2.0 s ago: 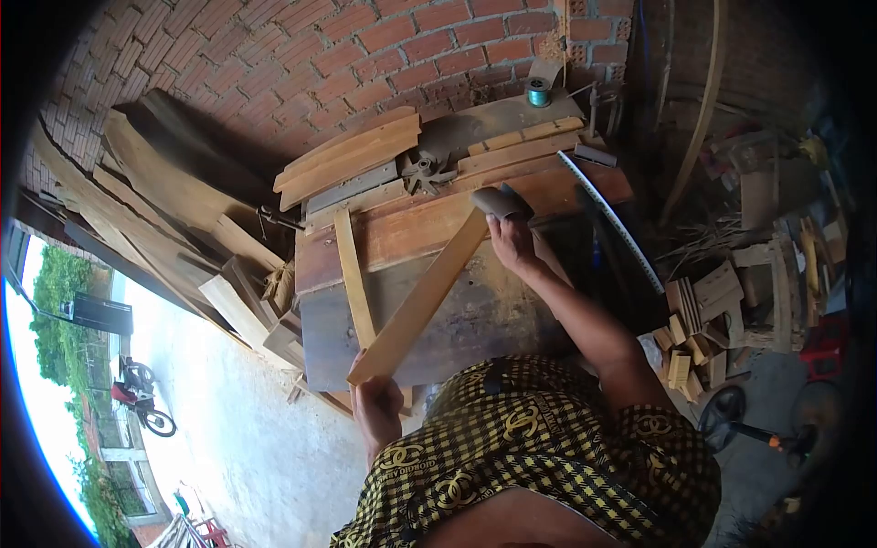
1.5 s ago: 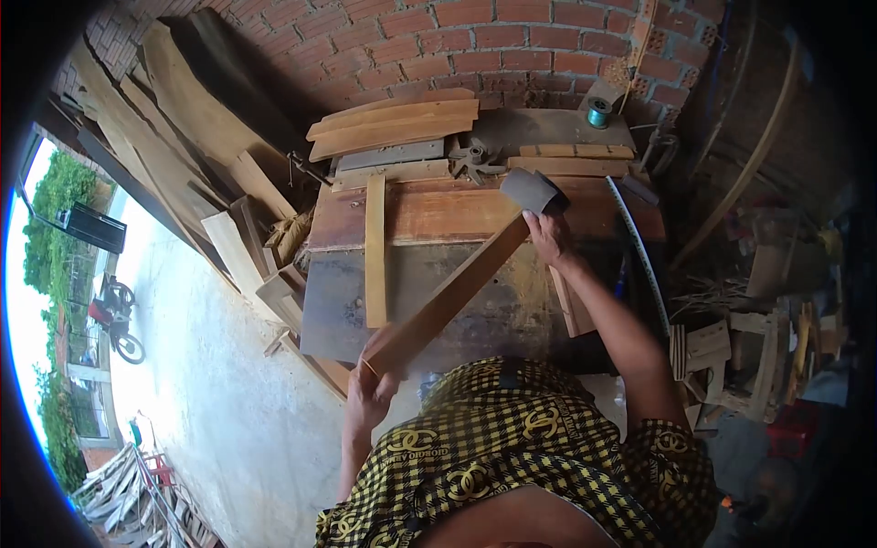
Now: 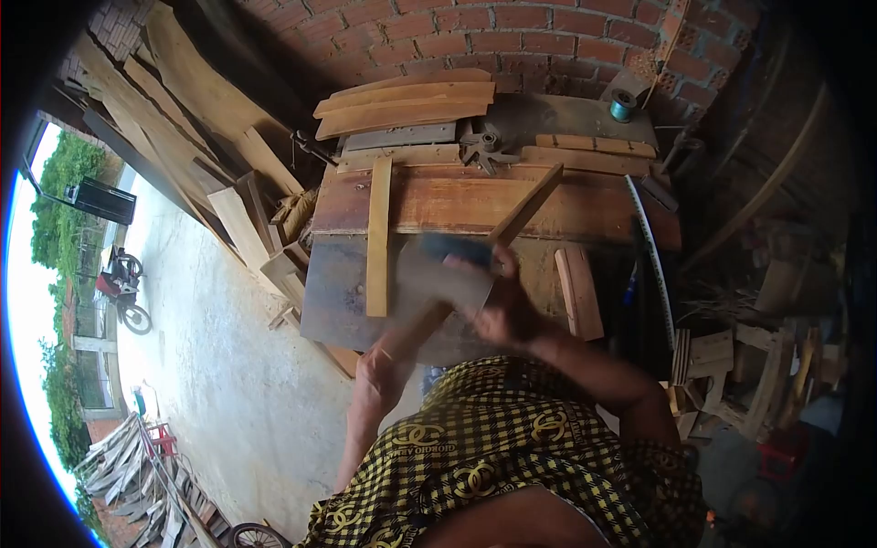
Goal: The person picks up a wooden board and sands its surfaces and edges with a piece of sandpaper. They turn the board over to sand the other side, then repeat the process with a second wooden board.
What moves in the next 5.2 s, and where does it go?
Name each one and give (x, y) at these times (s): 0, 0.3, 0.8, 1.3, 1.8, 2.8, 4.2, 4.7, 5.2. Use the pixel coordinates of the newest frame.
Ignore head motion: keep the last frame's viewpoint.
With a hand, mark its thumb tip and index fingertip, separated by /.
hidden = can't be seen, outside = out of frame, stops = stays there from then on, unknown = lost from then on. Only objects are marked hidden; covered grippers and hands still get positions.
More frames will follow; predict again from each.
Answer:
long light wooden slat: (473, 263) (482, 255) (480, 263) (479, 259) (468, 275) (480, 282) (498, 260) (480, 267) (490, 256)
folded gray sandpaper: (448, 270) (472, 264) (457, 253) (474, 224) (469, 244) (477, 256) (449, 295) (551, 207) (535, 211)
left hand: (409, 352)/(409, 334) (399, 354)/(399, 343) (393, 365)/(390, 358) (387, 353)/(387, 338) outside outside (376, 328)/(398, 334) (367, 322)/(390, 331) (364, 320)/(389, 331)
right hand: (462, 298)/(451, 283) (484, 294)/(473, 278) (475, 283)/(469, 274) (481, 270)/(483, 250) (478, 283)/(475, 268) (485, 291)/(481, 277) (460, 324)/(438, 312) (541, 227)/(530, 206) (518, 230)/(514, 226)

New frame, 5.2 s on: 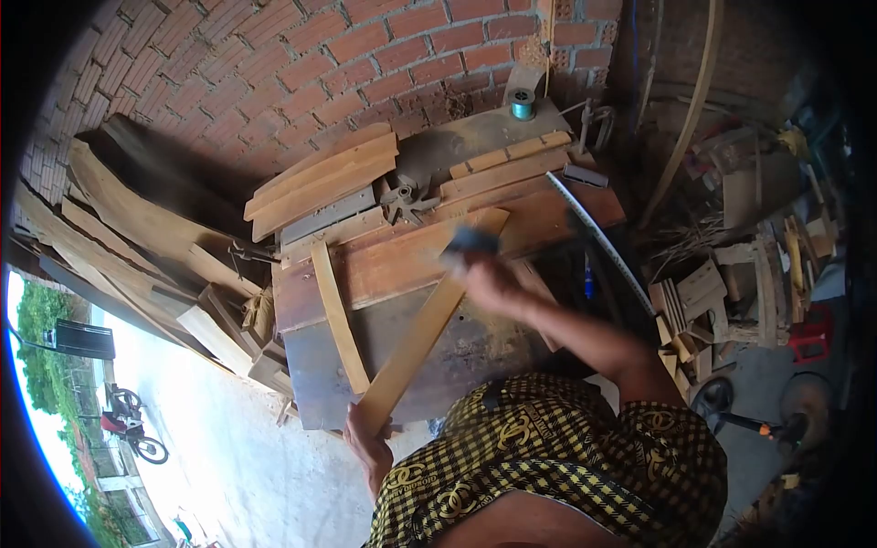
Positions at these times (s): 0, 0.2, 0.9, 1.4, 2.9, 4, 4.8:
long light wooden slat: (438, 308) (436, 314) (430, 331) (424, 341) (424, 318) (438, 320) (441, 306)
folded gray sandpaper: (467, 248) (435, 304) (453, 270) (459, 268) (432, 267) (443, 262) (477, 203)
left hand: (346, 406)/(373, 408) (354, 411)/(377, 404) (361, 412)/(371, 398) (352, 413)/(378, 399) (397, 418)/(374, 393) (400, 417)/(391, 404) (400, 414)/(391, 397)
right hand: (457, 272)/(453, 269) (444, 322)/(428, 322) (462, 290)/(449, 281) (456, 300)/(447, 284) (456, 297)/(443, 285) (444, 302)/(432, 279) (466, 234)/(459, 218)

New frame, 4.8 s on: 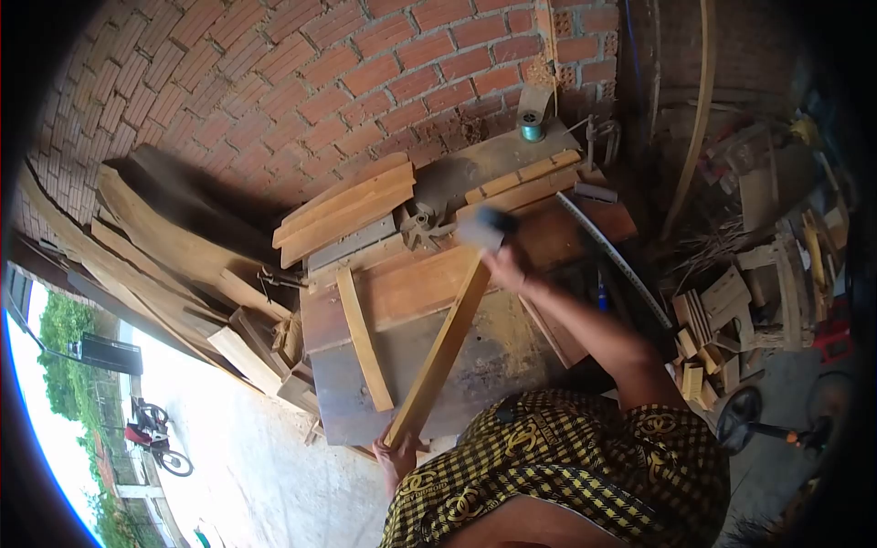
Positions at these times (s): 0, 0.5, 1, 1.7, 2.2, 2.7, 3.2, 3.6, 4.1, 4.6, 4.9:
long light wooden slat: (455, 326) (453, 327) (450, 317) (442, 318) (442, 324) (434, 334) (437, 340) (446, 327) (449, 316) stops
folded gray sandpaper: (486, 227) (454, 277) (414, 350) (417, 366) (439, 311) (465, 267) (415, 376) (429, 343) (413, 391) (453, 265) (419, 326)
left hand: (415, 428)/(407, 412) (405, 429)/(395, 417) (391, 412)/(406, 421) (387, 414)/(397, 410) (394, 420)/(400, 412) (352, 416)/(389, 396) (363, 422)/(396, 398) (391, 423)/(404, 415) (398, 424)/(399, 433) (402, 426)/(403, 423) (393, 421)/(397, 417)
right hand: (477, 258)/(470, 242) (456, 297)/(438, 282) (442, 362)/(417, 354) (449, 364)/(422, 349) (451, 330)/(441, 315) (460, 315)/(449, 299) (444, 404)/(414, 389) (448, 376)/(429, 358) (440, 406)/(415, 395) (459, 284)/(457, 275) (436, 350)/(413, 332)

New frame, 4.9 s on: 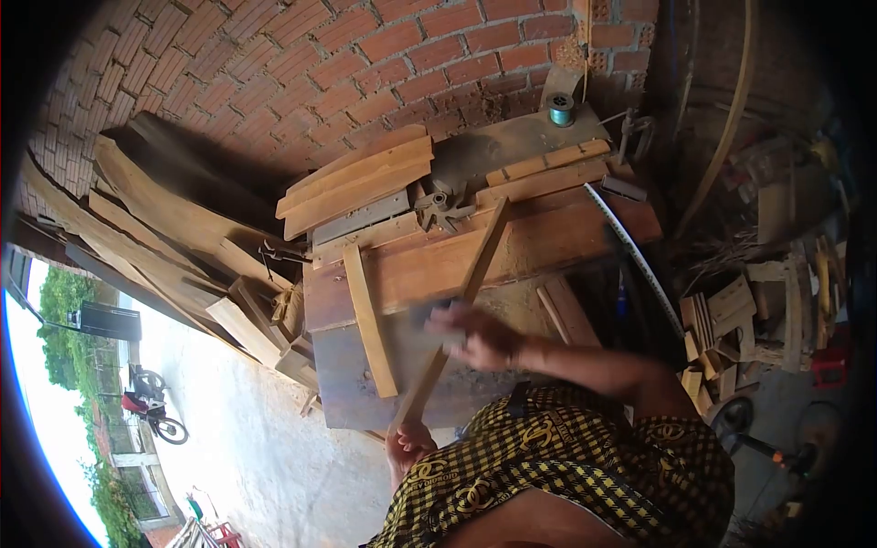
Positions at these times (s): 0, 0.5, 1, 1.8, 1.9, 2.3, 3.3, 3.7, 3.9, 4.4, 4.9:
long light wooden slat: (460, 308) (459, 310) (464, 312) (457, 341) (454, 341) (449, 351) (369, 349) (376, 337) (355, 341) (394, 310) (421, 294)
folded gray sandpaper: (434, 321) (429, 367) (499, 200) (483, 238) (460, 281) (481, 288) (373, 349) (334, 384) (418, 288) (336, 380) (403, 299)
left hand: (400, 416)/(404, 412) (400, 417)/(404, 414) (404, 419)/(410, 417) (406, 421)/(418, 424) (401, 421)/(415, 429) (406, 428)/(416, 428) (305, 392)/(350, 379) (319, 381)/(353, 377) (316, 388)/(333, 399) (334, 403)/(331, 385) (339, 393)/(336, 391)
right hand: (451, 346)/(429, 327) (452, 376)/(433, 362) (499, 223)/(501, 214) (483, 266)/(485, 255) (470, 309)/(466, 296) (484, 316)/(482, 301) (390, 365)/(379, 345) (352, 410)/(327, 386) (420, 324)/(416, 308) (341, 411)/(310, 391) (398, 325)/(384, 298)

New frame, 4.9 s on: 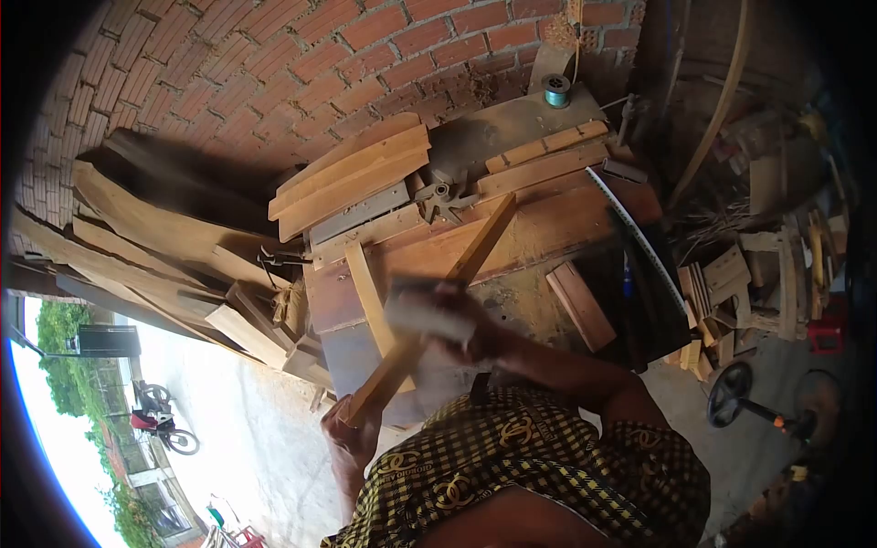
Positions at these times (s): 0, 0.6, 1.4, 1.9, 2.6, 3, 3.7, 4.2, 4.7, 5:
long light wooden slat: (441, 297) (444, 309) (409, 359) (402, 355) (426, 353) (417, 356) (411, 360) (421, 356) (423, 382) (423, 391)
folded gray sandpaper: (429, 308) (510, 194) (470, 236) (460, 249) (517, 217) (429, 322) (474, 278) (418, 404) (458, 350) (455, 363)
left hand: (371, 405)/(367, 403) (383, 413)/(376, 404) (397, 420)/(387, 408) (388, 420)/(383, 409) (403, 429)/(350, 392) (367, 419)/(379, 392) (354, 409)/(377, 385) (368, 410)/(385, 389) (386, 421)/(408, 406) (395, 426)/(413, 411)
right hand: (426, 334)/(410, 310) (493, 207)/(492, 197) (456, 271)/(458, 269) (456, 273)/(455, 260) (508, 232)/(512, 217) (436, 348)/(427, 327) (464, 301)/(463, 285) (434, 405)/(413, 386) (457, 379)/(453, 364) (456, 397)/(448, 378)

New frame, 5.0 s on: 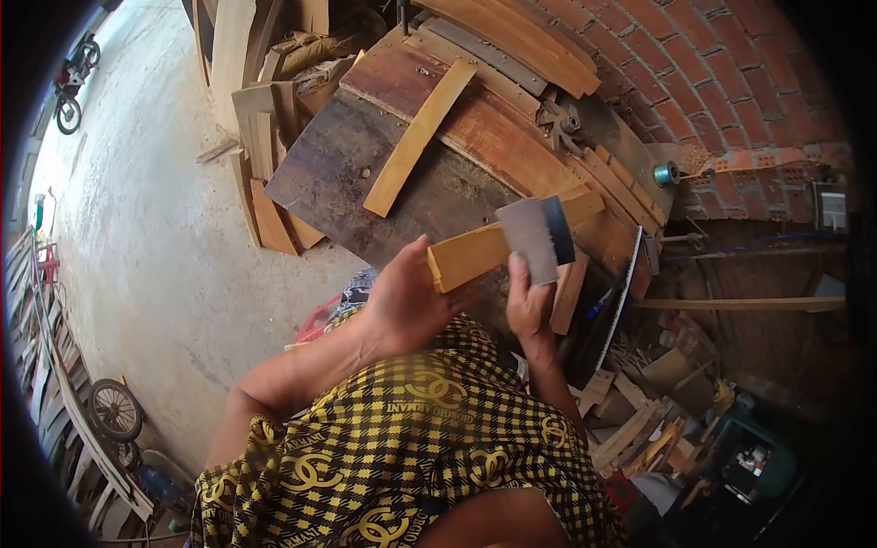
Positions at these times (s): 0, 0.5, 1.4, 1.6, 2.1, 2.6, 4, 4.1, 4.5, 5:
long light wooden slat: (518, 234) (530, 238) (501, 221) (508, 215) (481, 196) (482, 169) (470, 199) (467, 201) (462, 199) (475, 190)
folded gray sandpaper: (536, 238) (521, 255) (585, 214) (465, 234) (507, 199) (612, 209) (508, 174) (492, 194) (498, 191) (508, 166)
left hand: (427, 239)/(475, 242) (450, 248)/(491, 253) (402, 249)/(421, 242) (391, 241)/(409, 236) (368, 196)/(369, 187) (321, 182)/(330, 152) (354, 246)/(353, 214) (355, 251)/(352, 220) (358, 239)/(352, 211) (365, 235)/(369, 206)
right hand: (502, 265)/(504, 243) (487, 288)/(487, 266) (565, 216)/(563, 210) (482, 244)/(487, 214) (497, 216)/(510, 189) (603, 208)/(607, 197) (493, 201)/(504, 174) (487, 211)/(497, 180) (507, 199)/(509, 178) (504, 184)/(509, 163)

